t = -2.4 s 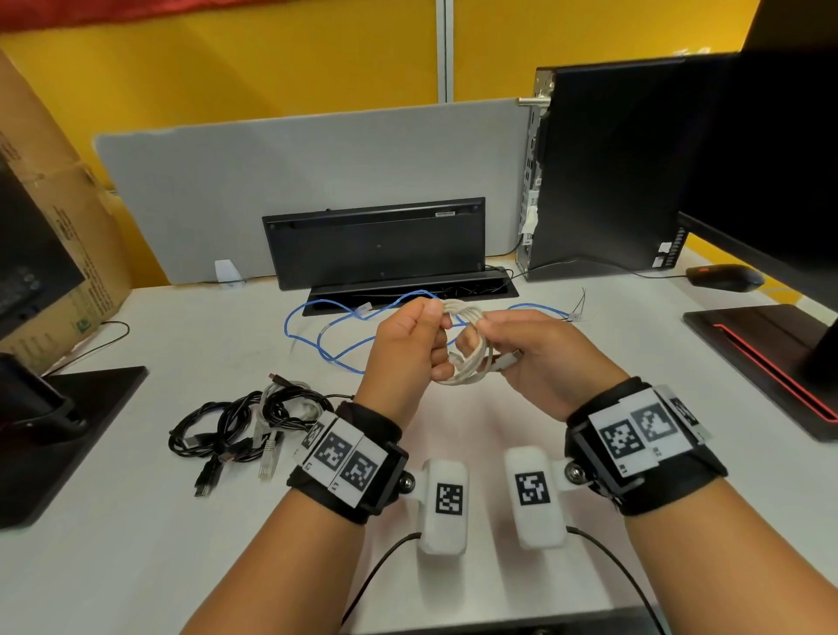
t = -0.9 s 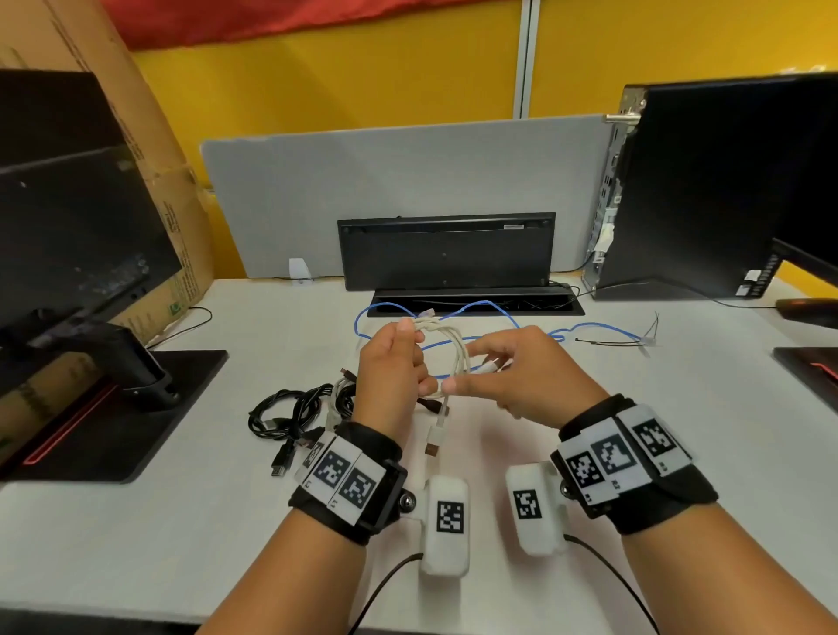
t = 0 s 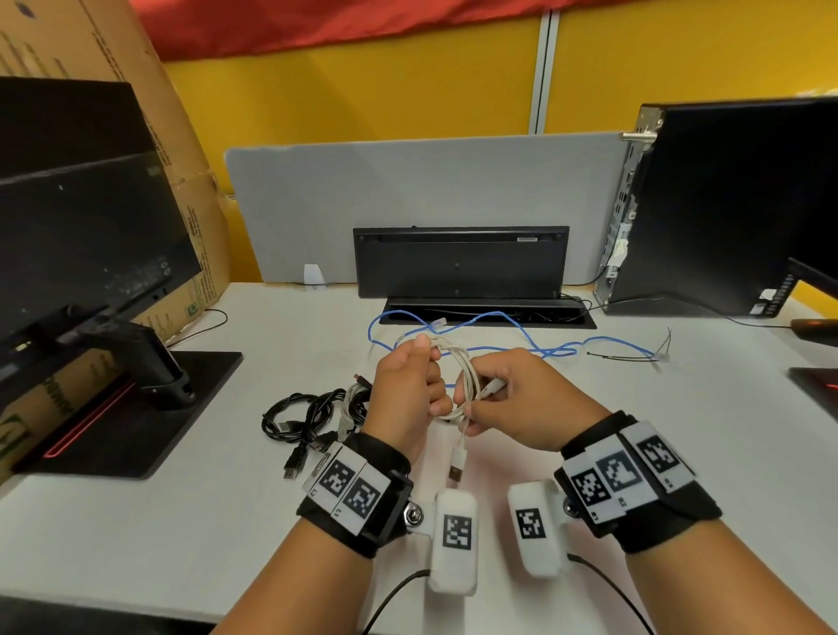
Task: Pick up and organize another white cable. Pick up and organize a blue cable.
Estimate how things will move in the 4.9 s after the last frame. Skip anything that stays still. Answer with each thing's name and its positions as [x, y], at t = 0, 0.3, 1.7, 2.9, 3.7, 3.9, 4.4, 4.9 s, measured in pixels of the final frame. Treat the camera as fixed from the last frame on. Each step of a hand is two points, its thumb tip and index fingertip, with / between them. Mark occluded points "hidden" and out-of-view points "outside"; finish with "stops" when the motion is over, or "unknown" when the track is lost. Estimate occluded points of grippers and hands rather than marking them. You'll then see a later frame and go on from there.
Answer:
white USB cable: [454, 382] [452, 377] [399, 375] [399, 396] stops
blue network cable: [498, 330] [498, 330] [498, 330] [499, 248] [617, 264] [626, 290] [617, 260] [619, 204]
left hand: [421, 337]/[435, 358] [415, 335]/[430, 356] [394, 358]/[394, 347] [476, 260]/[469, 273] [447, 177]/[448, 192] [495, 139]/[524, 142] [479, 208]/[473, 163] [544, 216]/[575, 236]
right hand: [475, 409]/[462, 408] [468, 414]/[458, 402] [417, 391]/[430, 397] [504, 257]/[499, 264] [675, 188]/[679, 208] [632, 261]/[648, 284] [561, 265]/[604, 286] [583, 179]/[585, 207]

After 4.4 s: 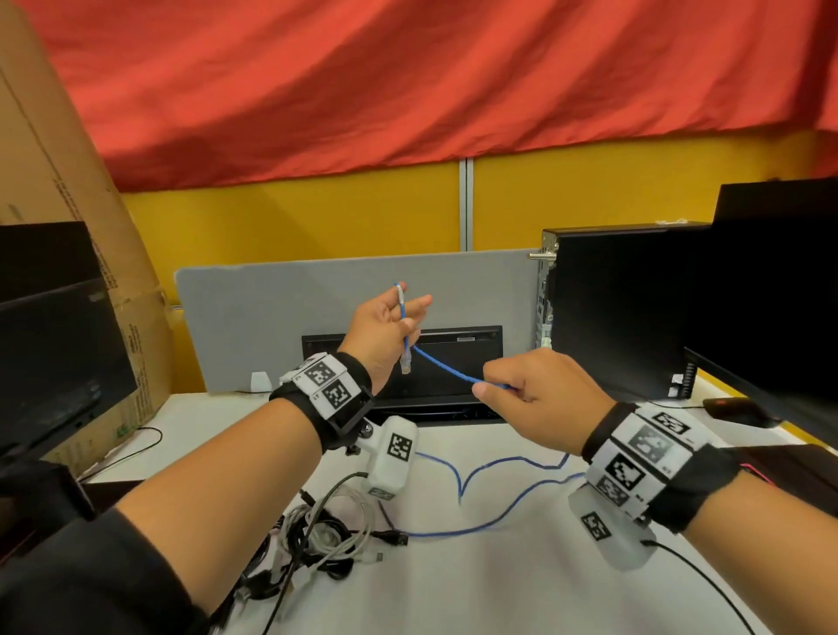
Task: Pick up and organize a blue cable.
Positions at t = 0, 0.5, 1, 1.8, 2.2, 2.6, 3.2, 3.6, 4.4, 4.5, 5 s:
blue network cable: [461, 432] [459, 397] [456, 390] [488, 420] [463, 347] [429, 354] [465, 365] [448, 340] [423, 356] [429, 347] [454, 382]
left hand: [408, 327]/[402, 287] [458, 339]/[489, 353] [438, 304]/[441, 288] [472, 321]/[481, 370] [463, 313]/[476, 304] [433, 313]/[424, 293] [473, 363]/[493, 362] [446, 315]/[467, 316] [439, 336]/[445, 336] [449, 350]/[446, 356] [471, 387]/[449, 404]
right hand: [476, 382]/[516, 399] [487, 307]/[494, 327] [474, 380]/[464, 387] [478, 320]/[482, 324] [483, 352]/[481, 375] [455, 391]/[461, 414] [477, 323]/[475, 335] [477, 381]/[465, 395] [451, 391]/[459, 405] [458, 386]/[463, 394] [488, 382]/[499, 386]

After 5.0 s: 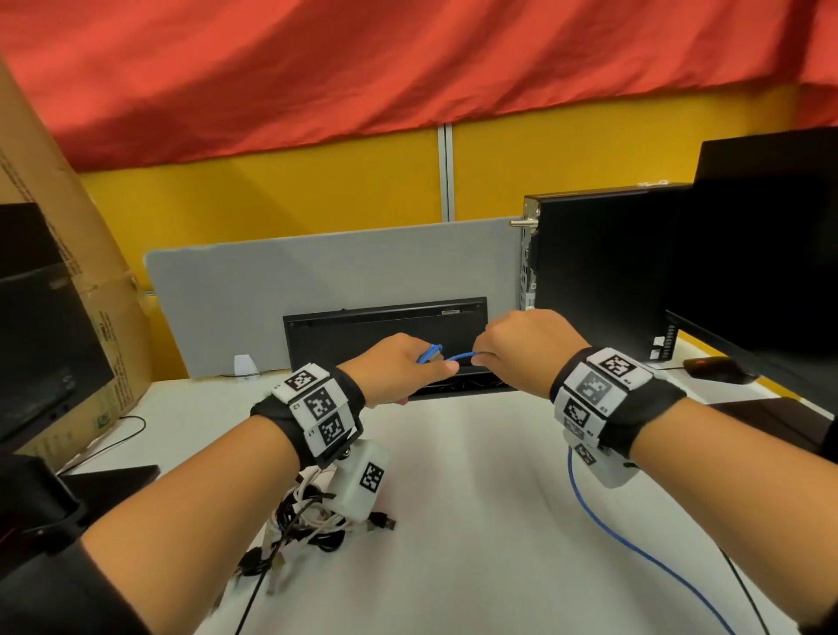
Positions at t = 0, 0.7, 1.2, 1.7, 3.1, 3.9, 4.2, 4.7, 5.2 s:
blue network cable: [436, 354] [435, 377] [440, 381] [438, 379] [413, 349] [408, 348] [346, 350] [413, 359] [456, 369]
left hand: [453, 357]/[432, 375] [430, 331]/[403, 362] [435, 323]/[423, 364] [427, 325]/[421, 359] [399, 295]/[389, 339] [386, 296]/[369, 322] [333, 304]/[318, 331] [391, 315]/[386, 341] [424, 322]/[422, 355]
right hand: [470, 351]/[482, 355] [473, 289]/[459, 262] [447, 348]/[430, 353] [429, 372]/[484, 360] [467, 336]/[461, 350] [490, 352]/[492, 369] [493, 373]/[488, 399] [456, 353]/[468, 321] [468, 356]/[458, 364]

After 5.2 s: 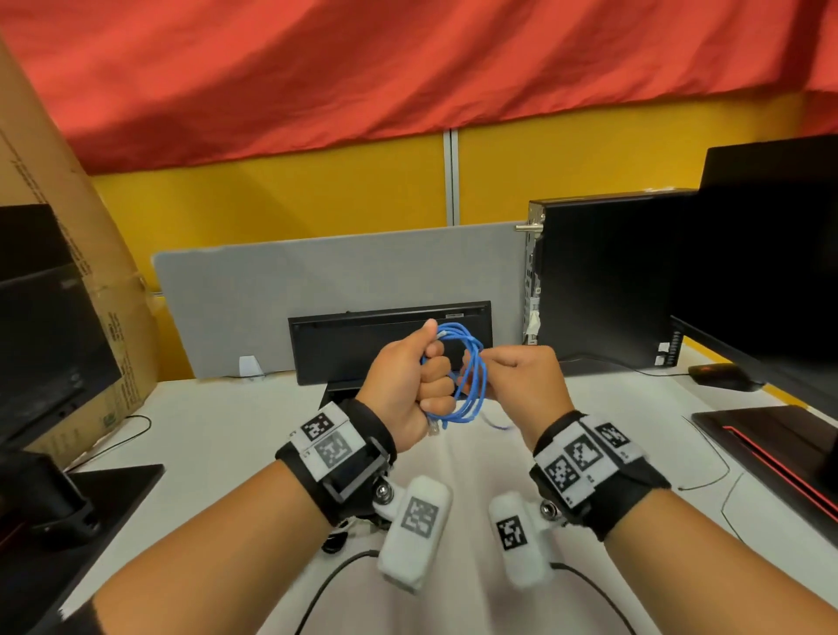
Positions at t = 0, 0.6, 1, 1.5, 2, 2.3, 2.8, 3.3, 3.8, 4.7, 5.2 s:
blue network cable: [461, 372] [454, 357] [461, 365] [434, 350] [413, 352] [407, 353] [395, 346] [399, 344] [449, 353] [462, 363] [463, 366]
left hand: [429, 325]/[427, 357] [430, 312]/[435, 351] [440, 317]/[440, 352] [409, 301]/[412, 334] [379, 304]/[389, 327] [369, 306]/[380, 332] [368, 299]/[358, 336] [355, 311]/[369, 335] [403, 326]/[421, 346] [427, 339]/[442, 360] [433, 348]/[444, 369]
right hand: [473, 359]/[463, 368] [460, 354]/[438, 367] [457, 387]/[473, 393] [477, 349]/[465, 339] [487, 368]/[467, 384] [479, 383]/[477, 409] [501, 331]/[476, 346] [498, 366]/[495, 389] [492, 355]/[474, 367] [474, 388]/[511, 341] [479, 383]/[511, 315]

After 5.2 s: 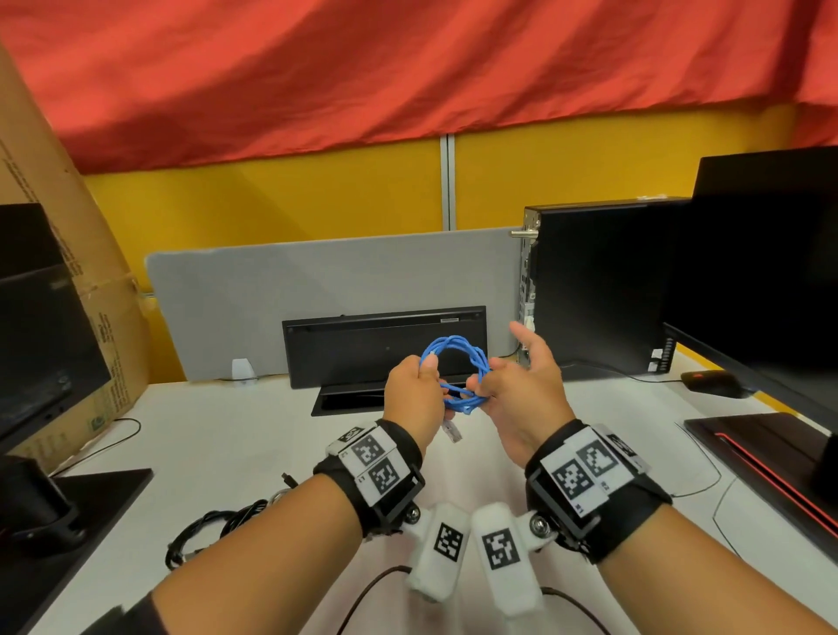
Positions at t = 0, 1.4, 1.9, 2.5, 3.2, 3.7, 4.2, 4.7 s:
blue network cable: [457, 372] [427, 365] [451, 381] [446, 421] [453, 427] [446, 406] [458, 401] [443, 397]
left hand: [426, 353]/[438, 375] [419, 345]/[435, 338] [460, 349]/[472, 375] [435, 374]/[454, 405] [437, 348]/[449, 392] [434, 344]/[442, 378] [442, 351]/[452, 374] [438, 345]/[436, 372]
right hand: [472, 388]/[505, 321] [469, 371]/[466, 393] [464, 358]/[453, 367] [480, 304]/[472, 275] [446, 376]/[442, 365] [443, 392]/[455, 390] [475, 333]/[448, 360] [482, 333]/[511, 392]

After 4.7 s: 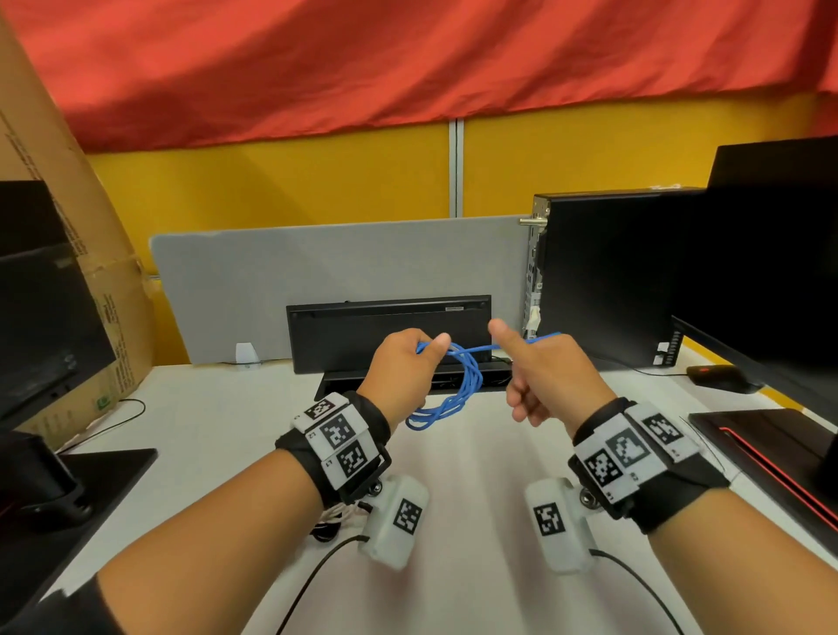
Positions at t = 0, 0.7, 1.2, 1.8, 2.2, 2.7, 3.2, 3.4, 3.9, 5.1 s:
blue network cable: [448, 384] [457, 386] [457, 380] [471, 384] [461, 358] [447, 368] [428, 369] [445, 372] [467, 385] [458, 373]
left hand: [444, 332]/[441, 359] [442, 333]/[444, 364] [446, 324]/[450, 355] [464, 332]/[466, 360] [437, 319]/[440, 345] [434, 316]/[435, 340] [410, 324]/[411, 347] [428, 325]/[430, 345] [461, 336]/[463, 362] [446, 326]/[453, 347]
right hand: [489, 320]/[517, 380] [496, 337]/[493, 327] [465, 358]/[456, 366] [454, 375]/[481, 389] [517, 314]/[502, 336] [471, 354]/[463, 370] [454, 350]/[449, 361] [457, 343]/[464, 306] [474, 357]/[466, 359] [483, 332]/[469, 330]

